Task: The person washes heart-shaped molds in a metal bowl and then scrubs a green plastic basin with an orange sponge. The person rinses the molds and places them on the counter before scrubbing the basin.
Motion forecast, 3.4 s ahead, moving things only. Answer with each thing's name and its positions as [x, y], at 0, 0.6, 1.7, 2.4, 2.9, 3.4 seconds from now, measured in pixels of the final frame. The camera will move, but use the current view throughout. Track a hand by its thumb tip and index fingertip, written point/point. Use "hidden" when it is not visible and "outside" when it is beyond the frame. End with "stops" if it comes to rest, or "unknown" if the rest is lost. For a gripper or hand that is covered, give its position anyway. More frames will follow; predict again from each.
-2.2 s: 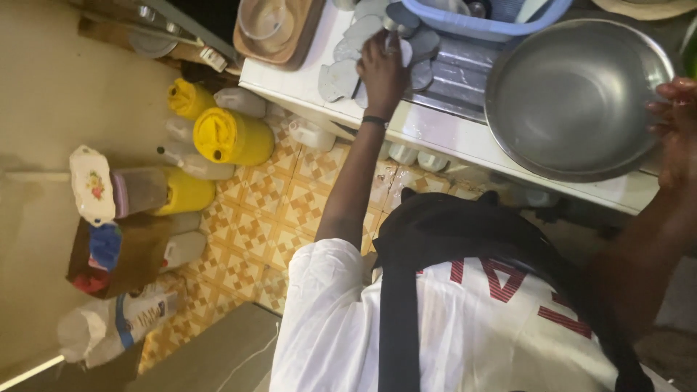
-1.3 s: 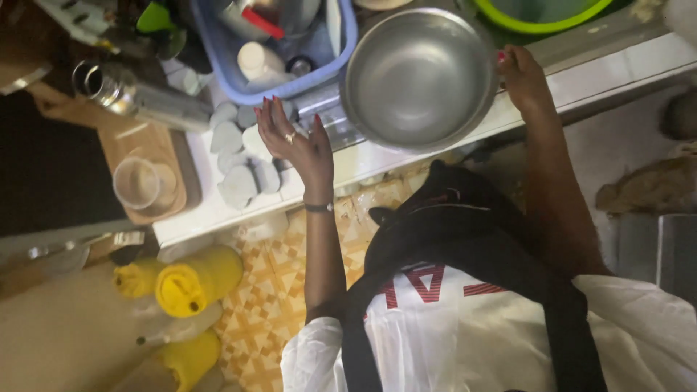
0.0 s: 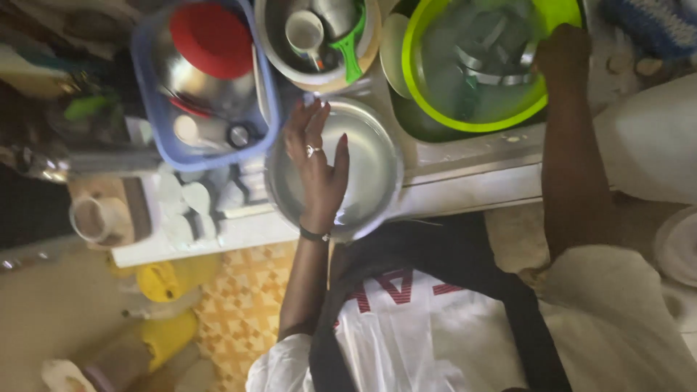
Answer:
orange sponge: hidden [434, 72] [454, 43] [454, 58] [451, 55] hidden
left hand: [338, 132]/[326, 107] [319, 133]/[315, 111] [445, 25]/[460, 17] [455, 12]/[464, 0] [446, 6]/[462, 15] [423, 21]/[445, 15]
right hand: [548, 48]/[554, 49] [432, 71]/[441, 74] [459, 48]/[456, 50] [463, 55]/[452, 63] [454, 52]/[454, 46] [455, 95]/[458, 93]

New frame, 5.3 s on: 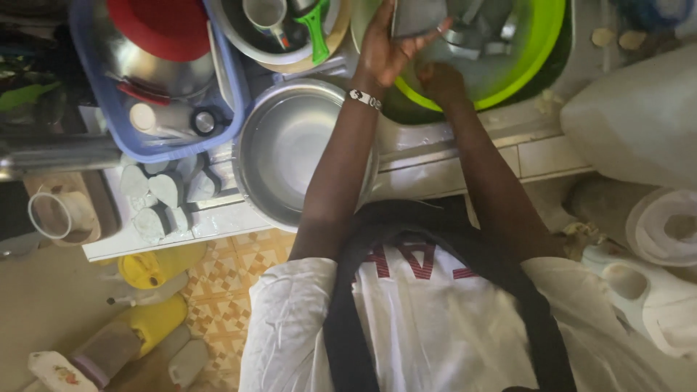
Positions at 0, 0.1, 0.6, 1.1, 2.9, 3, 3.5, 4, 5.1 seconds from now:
orange sponge: hidden hidden [431, 27] [491, 20] [487, 7] [483, 7] [453, 0] hidden [433, 20]
heart-shaped metal mold: [419, 16] [405, 23] [406, 31] [436, 23] [422, 5] [391, 44] [320, 118] [267, 172] [267, 172]
heart-shaped metal mold: hidden hidden hidden hidden hidden hidden hidden [453, 28] [427, 37]
left hand: outside [385, 1]/outside [406, 6]/[420, 8] outside/[452, 2] [422, 38]/[406, 8] [403, 58]/[390, 35] [331, 128]/[317, 108] outside [419, 16]/[422, 4]
right hand: [419, 71]/[428, 81] [422, 82]/[428, 83] [442, 44]/[438, 27] [509, 13]/[507, 2] [492, 8]/outside [474, 13]/[476, 11] [463, 1]/outside [468, 18]/[463, 8] [438, 48]/[424, 49]

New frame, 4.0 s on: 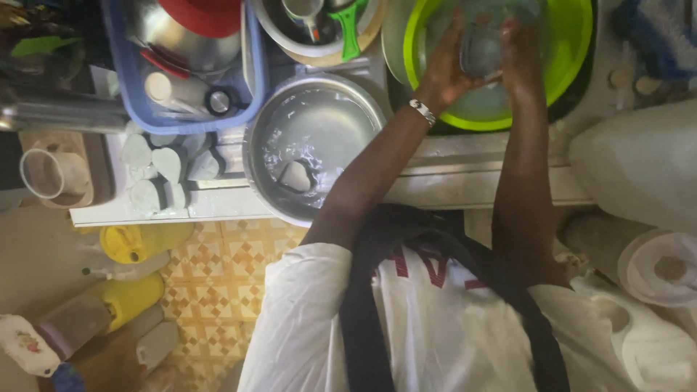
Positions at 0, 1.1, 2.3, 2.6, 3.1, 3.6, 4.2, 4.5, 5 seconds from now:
orange sponge: hidden [467, 41] [469, 89] [468, 82] [467, 69] [492, 56] [485, 61] [481, 63] [505, 71]
heart-shaped metal mold: [481, 51] [461, 56] [459, 27] [462, 36] [477, 43] [502, 47] [477, 24] [456, 22] [418, 80]
left hand: [455, 16]/[483, 21] [452, 35]/[455, 24] [444, 5]/[457, 4] [442, 21]/[467, 16] [457, 32]/[469, 29] [481, 39]/[489, 30] [448, 4]/[462, 3] [451, 36]/[449, 13] [527, 26]/[517, 30]
right hand: [497, 44]/[492, 34] [466, 69]/[453, 67] [465, 87]/[468, 97] [443, 101]/[462, 93] [459, 68]/[450, 64] [484, 49]/[496, 50] [461, 98]/[471, 106] [478, 67]/[475, 54] [510, 47]/[512, 46]

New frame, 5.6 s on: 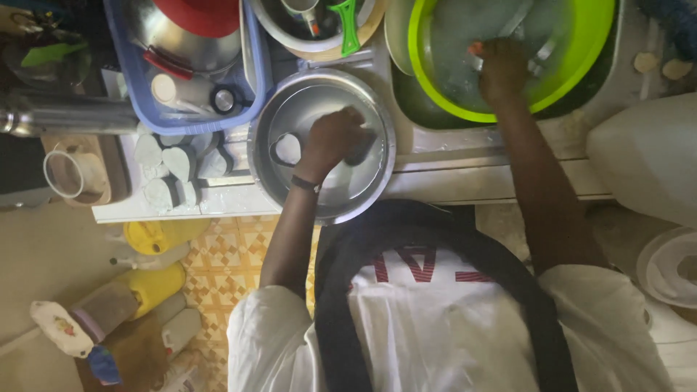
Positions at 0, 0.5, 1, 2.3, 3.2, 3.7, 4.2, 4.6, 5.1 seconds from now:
orange sponge: [476, 48] [512, 68] hidden [463, 51] [497, 40] [492, 33] [487, 27] [483, 22] [493, 65]
heart-shaped metal mold: [358, 145] [295, 156] stops
heart-shaped metal mold: hidden [508, 28] [458, 37] [474, 22] [482, 35] [486, 27] [471, 17] [465, 26] [440, 41]
left hand: [374, 132]/[357, 128] [479, 11]/[493, 5] [447, 6]/[460, 0] [461, 13]/outside outside [495, 5]/[501, 11] outside [461, 11]/[463, 14] [505, 25]/outside
right hand: [485, 71]/[476, 50] [520, 10]/[513, 15] [471, 65]/[465, 77] [479, 34]/[467, 34] [505, 33]/[505, 20] [474, 37]/[464, 40] [461, 86]/[468, 84] [485, 24]/[485, 22] [493, 48]/[496, 32]

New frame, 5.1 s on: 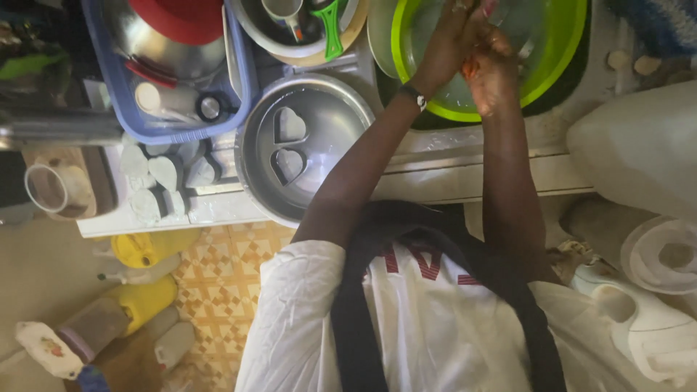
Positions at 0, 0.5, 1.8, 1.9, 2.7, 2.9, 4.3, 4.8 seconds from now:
orange sponge: [469, 66] [540, 33] [469, 23] [467, 30] [459, 66] hidden [465, 86] [540, 44]
heart-shaped metal mold: [419, 44] [391, 62] [310, 146] stops
heart-shaped metal mold: hidden hidden [454, 39] [452, 46] hidden hidden [484, 43] [462, 35]
left hand: [479, 28]/outside [406, 66]/[400, 45] [450, 15]/[462, 17] [450, 21]/[467, 20] [466, 47]/[472, 34] [442, 9]/outside [490, 36]/[505, 10] [442, 13]/[479, 11]
right hand: [469, 50]/[471, 35] [527, 47]/[531, 44] [469, 48]/[461, 59] [459, 53]/[452, 60] [460, 65]/[461, 61] [444, 83]/[444, 84] [476, 62]/[474, 53] [554, 37]/[547, 24]

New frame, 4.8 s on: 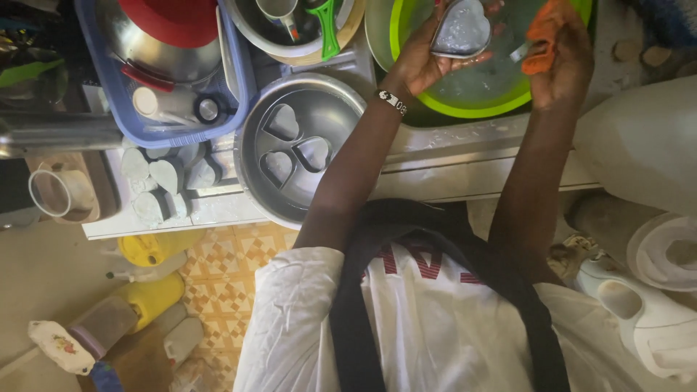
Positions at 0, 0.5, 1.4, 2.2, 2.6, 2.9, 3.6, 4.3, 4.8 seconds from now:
orange sponge: [543, 36] [517, 46] [473, 66] [469, 60] [462, 53] [458, 49] [468, 51] [485, 55] [475, 38]
heart-shaped metal mold: [462, 29] [481, 24] [332, 121] stops
heart-shaped metal mold: hidden hidden [465, 31] [454, 23] [447, 19] [432, 34] [446, 25] [472, 9] [464, 12]
left hand: [440, 8]/[479, 4] [495, 25]/outside [466, 21]/[476, 13] [480, 5]/[471, 19] outside [444, 56]/[425, 4] [480, 37]/[489, 19] outside/[487, 15] [465, 24]/outside
right hand: [558, 29]/[551, 14] [526, 35]/[519, 26] [479, 47]/[475, 40] [472, 40]/[464, 46] [456, 79]/[463, 67] [459, 54]/[458, 43] [487, 12]/[496, 17] [496, 26]/[497, 17] [488, 40]/[484, 40]

